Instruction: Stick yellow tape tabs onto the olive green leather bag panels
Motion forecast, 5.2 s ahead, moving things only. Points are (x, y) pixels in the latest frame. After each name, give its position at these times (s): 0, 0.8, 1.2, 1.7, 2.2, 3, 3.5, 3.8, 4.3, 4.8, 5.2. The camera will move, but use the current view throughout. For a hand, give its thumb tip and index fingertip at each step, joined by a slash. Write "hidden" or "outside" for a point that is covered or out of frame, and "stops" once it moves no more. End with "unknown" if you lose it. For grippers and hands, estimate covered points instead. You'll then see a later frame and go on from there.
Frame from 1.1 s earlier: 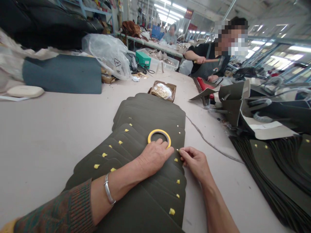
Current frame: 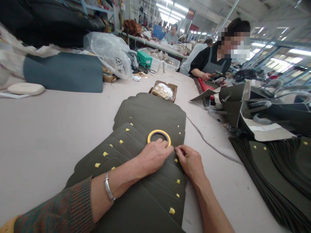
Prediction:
yellow tape roll: (159, 140) (165, 141) (163, 141) (161, 135) (161, 135) (160, 135) (158, 136) (160, 134) (161, 137) (160, 138) (157, 132)
fanned olive leather panels: (134, 184) (134, 184) (134, 184) (134, 184) (134, 184) (134, 184) (134, 178) (134, 177) stops
yellow tape tab: hidden hidden (177, 150) (181, 139) (179, 137) (178, 136) (172, 150) stops
left hand: (166, 153)/(168, 154) (175, 151)/(181, 140) (174, 149)/(173, 151) (170, 147)/(168, 148) (169, 149)/(168, 149) (168, 147)/(168, 149) (167, 147)/(167, 148) (167, 144)/(167, 146) (171, 147)/(178, 137) (171, 144)/(171, 147) (166, 143)/(166, 143)
right hand: (177, 150)/(175, 151) (180, 152)/(176, 148) (180, 152)/(177, 154) (183, 139)/(182, 141) (179, 137)/(178, 139) (179, 138)/(177, 138) (182, 137)/(183, 134) (175, 149)/(174, 143) (175, 147)/(171, 145) (176, 146)/(174, 148) (180, 142)/(178, 145)

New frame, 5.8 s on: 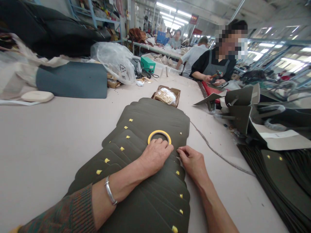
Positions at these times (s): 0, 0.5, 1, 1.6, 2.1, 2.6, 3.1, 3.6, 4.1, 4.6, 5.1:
yellow tape roll: (159, 140) (159, 141) (163, 141) (162, 141) (158, 138) (157, 139) (157, 140) (160, 138) (161, 138) (156, 135) (157, 134)
yellow tape tab: (178, 150) (178, 151) (174, 157) (174, 157) (174, 157) (174, 157) (174, 157) hidden hidden hidden hidden
yellow tape tab: hidden hidden hidden (176, 150) (177, 138) (173, 137) (173, 138) (168, 153) stops
yellow tape tab: hidden hidden hidden hidden hidden hidden hidden hidden (173, 147) (177, 138) (174, 135)
left hand: (167, 152)/(169, 153) (168, 153)/(169, 153) (172, 153)/(176, 150) (172, 152)/(174, 151) (169, 148)/(168, 150) (165, 150)/(166, 151) (166, 149)/(167, 150) (171, 149)/(178, 137) (170, 149)/(174, 145) (167, 144)/(167, 145) (165, 144)/(166, 145)
right hand: (179, 150)/(179, 150) (180, 151)/(178, 153) (178, 154)/(177, 156) (178, 153)/(175, 154) (179, 140)/(179, 141) (177, 139)/(177, 140) (178, 140)/(176, 141) (178, 147)/(175, 146) (177, 148)/(173, 150) (177, 137)/(176, 138) (175, 135)/(174, 135)

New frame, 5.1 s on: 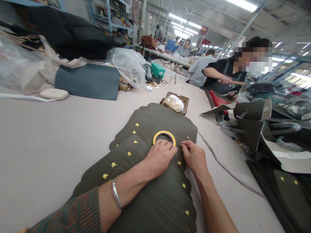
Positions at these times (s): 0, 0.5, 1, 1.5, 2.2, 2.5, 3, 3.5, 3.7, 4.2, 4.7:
yellow tape roll: (164, 141) (164, 143) (166, 144) (168, 145) (163, 141) (164, 145) (163, 145) (164, 145) (164, 143) (169, 146) (170, 148)
left hand: (172, 153)/(173, 154) (173, 153)/(174, 154) (176, 155)/(183, 146) (177, 157)/(182, 151) (173, 154)/(173, 154) (172, 158)/(174, 158) (172, 158)/(174, 157) (173, 157)/(175, 156) (174, 156)/(175, 156) (178, 158)/(184, 152) (179, 161)/(185, 154)
right hand: (183, 144)/(181, 144) (182, 146)/(181, 147) (186, 147)/(184, 144) (183, 156)/(178, 156) (183, 155)/(182, 156) (182, 157)/(181, 159) (179, 159)/(177, 161) (180, 161)/(178, 162) (178, 159)/(177, 162) (185, 159)/(182, 159) (185, 161)/(181, 161)

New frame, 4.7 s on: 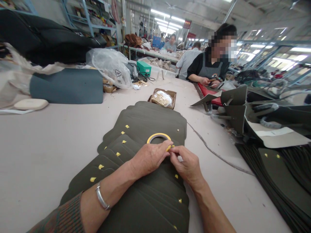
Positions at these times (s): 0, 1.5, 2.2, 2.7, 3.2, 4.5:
yellow tape roll: (159, 143) (157, 135) (156, 135) (156, 136) (159, 134) (162, 136)
fanned olive leather panels: (132, 190) (134, 178) stops
yellow tape tab: (173, 147) (180, 147) (175, 149) (175, 146) (175, 154) (173, 155)
left hand: (168, 154)/(173, 146) (166, 144)/(167, 144) (165, 146)/(167, 146) (166, 146)/(168, 146) (167, 145)/(169, 146) (171, 145)/(171, 147)
right hand: (174, 153)/(170, 153) (181, 145)/(180, 147) (178, 147)/(179, 143) (176, 147)/(175, 149) (176, 154)/(177, 158) (177, 140)/(178, 143)

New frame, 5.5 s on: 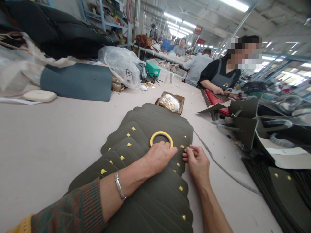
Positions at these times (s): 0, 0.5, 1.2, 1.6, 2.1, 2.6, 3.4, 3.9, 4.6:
yellow tape roll: (161, 142) (163, 139) (167, 145) (165, 143) (165, 142) (165, 142) (169, 141) stops
yellow tape tab: (182, 147) (179, 150) hidden hidden (179, 160) (179, 160) hidden hidden hidden
yellow tape tab: hidden hidden hidden (180, 151) (186, 146) (183, 144) stops
left hand: (169, 153)/(171, 154) (172, 151)/(173, 152) (177, 155)/(183, 145) (176, 152)/(175, 153) (174, 153)/(174, 155) (172, 154)/(173, 155) (175, 154)/(176, 155) (179, 156)/(185, 143) (178, 152)/(176, 155)
right hand: (186, 147)/(187, 146) (181, 151)/(179, 153) (182, 155)/(178, 153) (181, 153)/(179, 154) (188, 146)/(187, 146) (184, 144)/(186, 142) (185, 145)/(183, 144) (184, 156)/(180, 153) (182, 152)/(181, 154)

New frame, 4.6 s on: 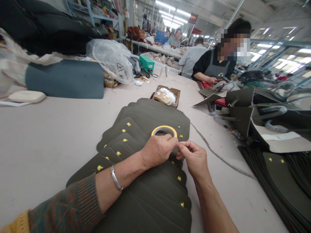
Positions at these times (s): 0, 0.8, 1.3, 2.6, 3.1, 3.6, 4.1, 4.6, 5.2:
yellow tape tab: (178, 144) (178, 154) (178, 154) hidden (182, 147) (182, 147) (182, 147) (182, 147) hidden
yellow tape tab: hidden hidden hidden (176, 146) (184, 140) (188, 140) (182, 146) (176, 147) (174, 145)
left hand: (174, 145)/(173, 147) (170, 150)/(172, 151) (172, 149)/(172, 150) (173, 148)/(178, 144) (177, 142)/(175, 144) (172, 139)/(173, 139) (170, 141)/(172, 142) (170, 143)/(171, 144) (169, 144)/(171, 145)
right hand: (178, 144)/(178, 146) (179, 153)/(179, 156) (180, 155)/(181, 160) (180, 149)/(177, 151) (186, 139)/(185, 141) (188, 141)/(188, 140) (181, 149)/(182, 146) (178, 147)/(177, 148) (176, 146)/(174, 147)

